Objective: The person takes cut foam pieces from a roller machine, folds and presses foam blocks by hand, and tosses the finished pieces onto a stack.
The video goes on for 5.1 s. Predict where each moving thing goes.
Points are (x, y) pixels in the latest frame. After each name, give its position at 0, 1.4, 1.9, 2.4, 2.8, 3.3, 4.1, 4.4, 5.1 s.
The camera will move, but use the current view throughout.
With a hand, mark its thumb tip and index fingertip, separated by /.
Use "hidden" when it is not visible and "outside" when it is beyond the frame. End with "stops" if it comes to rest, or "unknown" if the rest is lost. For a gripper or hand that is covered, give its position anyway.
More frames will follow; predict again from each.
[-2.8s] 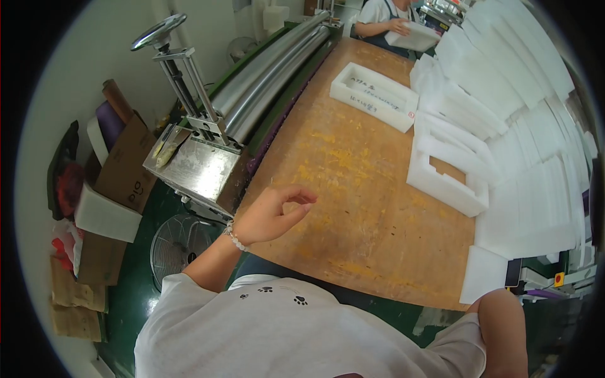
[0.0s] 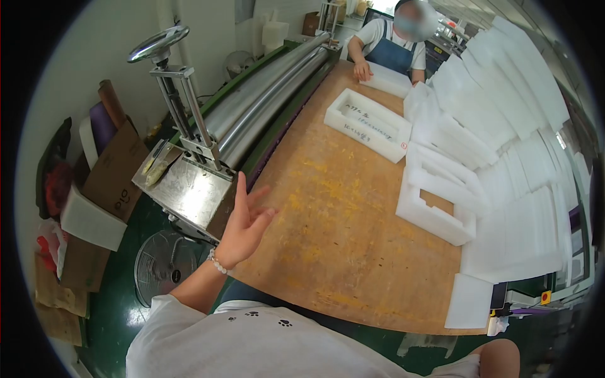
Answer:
white foam frame: (446, 174) (446, 174) (446, 174) (446, 174) (446, 174) (446, 174) (446, 174) (452, 165) (307, 48)

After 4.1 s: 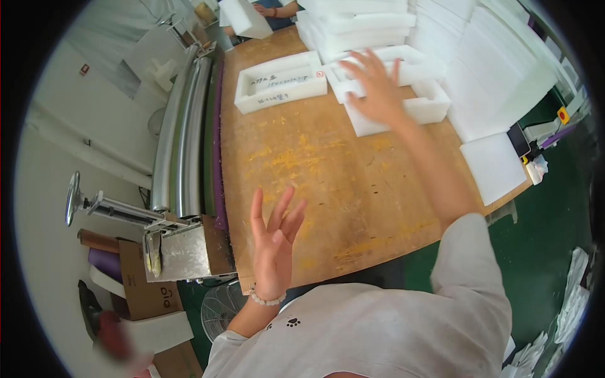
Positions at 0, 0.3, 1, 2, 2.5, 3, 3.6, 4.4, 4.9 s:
white foam frame: (388, 70) (372, 55) (131, 114) (36, 175) (66, 197) (139, 169) (210, 140) (158, 119) (151, 160)
left hand: (278, 232)/(274, 190) (288, 248)/(271, 209) (61, 231)/(48, 219) (60, 281)/(52, 278) (76, 247)/(71, 243) (124, 216)/(120, 210) (128, 174)/(129, 164) (120, 156)/(115, 145) (135, 207)/(132, 203)
right hand: (358, 99)/(347, 71) (387, 90)/(374, 74) (248, 257)/(223, 280) (150, 188)/(48, 167) (138, 199)/(51, 145) (223, 161)/(204, 147) (234, 131)/(244, 115) (102, 103)/(98, 102) (186, 121)/(175, 114)

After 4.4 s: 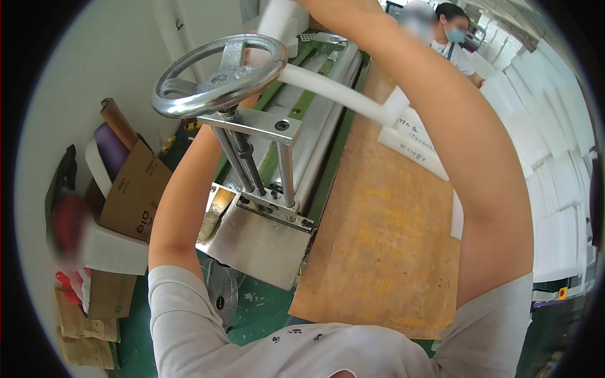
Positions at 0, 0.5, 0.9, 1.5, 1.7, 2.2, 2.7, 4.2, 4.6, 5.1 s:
white foam frame: (326, 80) (265, 104) (319, 120) (396, 161) (438, 216) (409, 260) (409, 260) (409, 260) (405, 275) (399, 293)
flat white foam sheet: (506, 305) (506, 305) (506, 305) (506, 305) (506, 305) (506, 305) (507, 306) (423, 267) (420, 269) (426, 272)
left hand: (264, 76)/(274, 60) (215, 138)/(213, 130) (185, 188)/(189, 171) outside/(194, 373) outside outside/(382, 374) (386, 368)/(414, 359) (368, 275)/(364, 255) (366, 281)/(362, 261) (368, 281)/(365, 260)
right hand: (305, 3)/outside (373, 123)/(364, 103) (352, 157)/(342, 130) (445, 214)/(442, 203) (433, 280)/(434, 263) (484, 309)/(492, 299) (486, 324)/(497, 318) (473, 283)/(472, 277) (466, 287)/(466, 281) (456, 288)/(455, 282)

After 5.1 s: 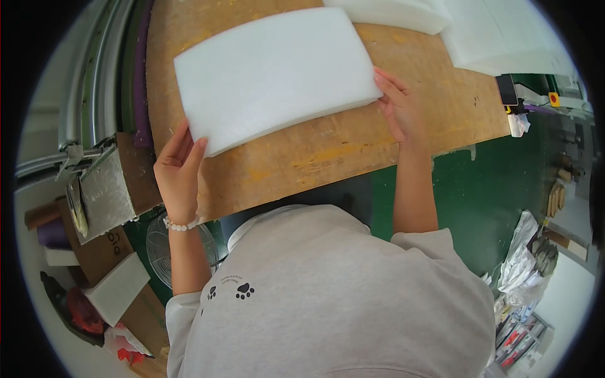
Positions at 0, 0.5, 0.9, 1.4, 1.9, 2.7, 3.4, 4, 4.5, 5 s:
white foam frame: (293, 125) (282, 83) (272, 45) (280, 113) (302, 130) hidden hidden hidden hidden hidden
flat white foam sheet: (276, 76) (276, 77) (285, 109) (279, 161) (310, 167) (277, 108) (269, 116) (275, 100) (260, 98) (264, 102)
left hand: (204, 142)/(189, 121) (205, 141)/(190, 121) (208, 172)/(174, 124) (207, 211)/(179, 166) (212, 214)/(187, 177) (183, 91)/(177, 81) (209, 75)/(205, 75) (206, 72)/(201, 69) (199, 92)/(174, 94) (211, 90)/(177, 68)
right hand: (380, 81)/(375, 74) (380, 88)/(373, 77) (390, 127)/(387, 79) (396, 144)/(405, 68) (413, 153)/(422, 89) (362, 49)/(358, 42) (243, 58)/(256, 56) (329, 22)/(334, 34) (272, 35)/(284, 38) (204, 63)/(214, 61)

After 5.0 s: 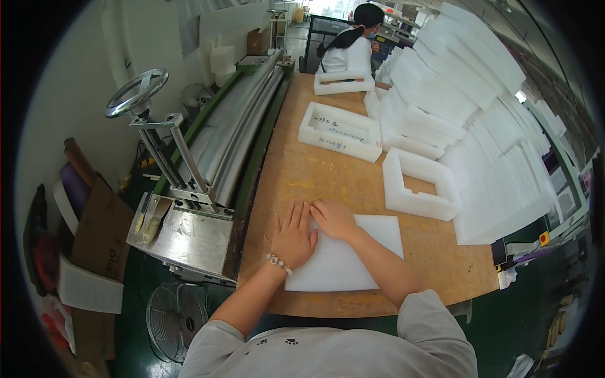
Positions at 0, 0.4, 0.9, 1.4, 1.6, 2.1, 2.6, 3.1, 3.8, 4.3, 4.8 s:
white foam frame: hidden hidden hidden hidden hidden hidden hidden hidden hidden (357, 213) (360, 262)
flat white foam sheet: (344, 253) (345, 251) (353, 250) (355, 251) (359, 249) (353, 247) (351, 243) (359, 245) (348, 242) (352, 256) (358, 281)
left hand: (314, 230)/(301, 204) (314, 232)/(300, 205) (296, 248)/(291, 225) (291, 253)/(285, 236) (289, 258)/(283, 240) (291, 266)/(284, 249) (293, 268)/(285, 248) (336, 246)/(333, 221) (318, 250)/(306, 222) (304, 272)/(279, 236) (324, 294)/(313, 236)
right hand: (314, 210)/(315, 210) (366, 223)/(364, 211) (400, 261)/(403, 249) (394, 263)/(395, 270) (398, 260)/(408, 253) (309, 254)/(309, 230) (302, 251)/(303, 226) (322, 249)/(331, 223) (373, 259)/(387, 236) (401, 275)/(420, 252) (410, 266)/(422, 240)

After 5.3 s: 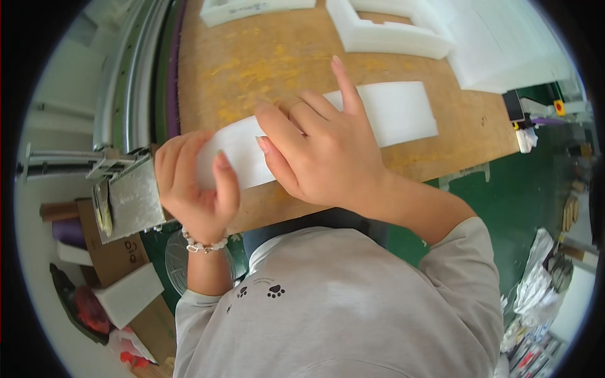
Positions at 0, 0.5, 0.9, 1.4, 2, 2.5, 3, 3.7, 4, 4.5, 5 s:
white foam frame: (317, 121) (310, 115) (301, 119) (297, 113) (301, 108) (302, 107) (301, 113) (300, 129) (306, 115) (367, 107) (380, 106)
flat white foam sheet: (326, 156) (317, 151) (309, 153) (307, 151) (310, 144) (311, 142) (288, 93) (309, 160) (315, 150) (335, 170) (330, 184)
left hand: (225, 158)/(214, 136) (206, 156)/(201, 133) (152, 156)/(179, 134) (184, 157)/(202, 136) (207, 160)/(205, 150) (205, 156)/(205, 145) (178, 145)/(198, 124) (188, 149)/(198, 137) (264, 162)/(219, 128) (302, 147)/(263, 94) (300, 163)/(284, 102)
right hand: (278, 131)/(268, 103) (412, 92)/(404, 79) (448, 80)/(413, 68) (432, 95)/(409, 81) (410, 104)/(397, 92) (404, 103)/(390, 90) (435, 97)/(416, 78) (434, 81)/(428, 60) (417, 75)/(410, 58) (325, 82)/(342, 50) (296, 139)/(301, 93)

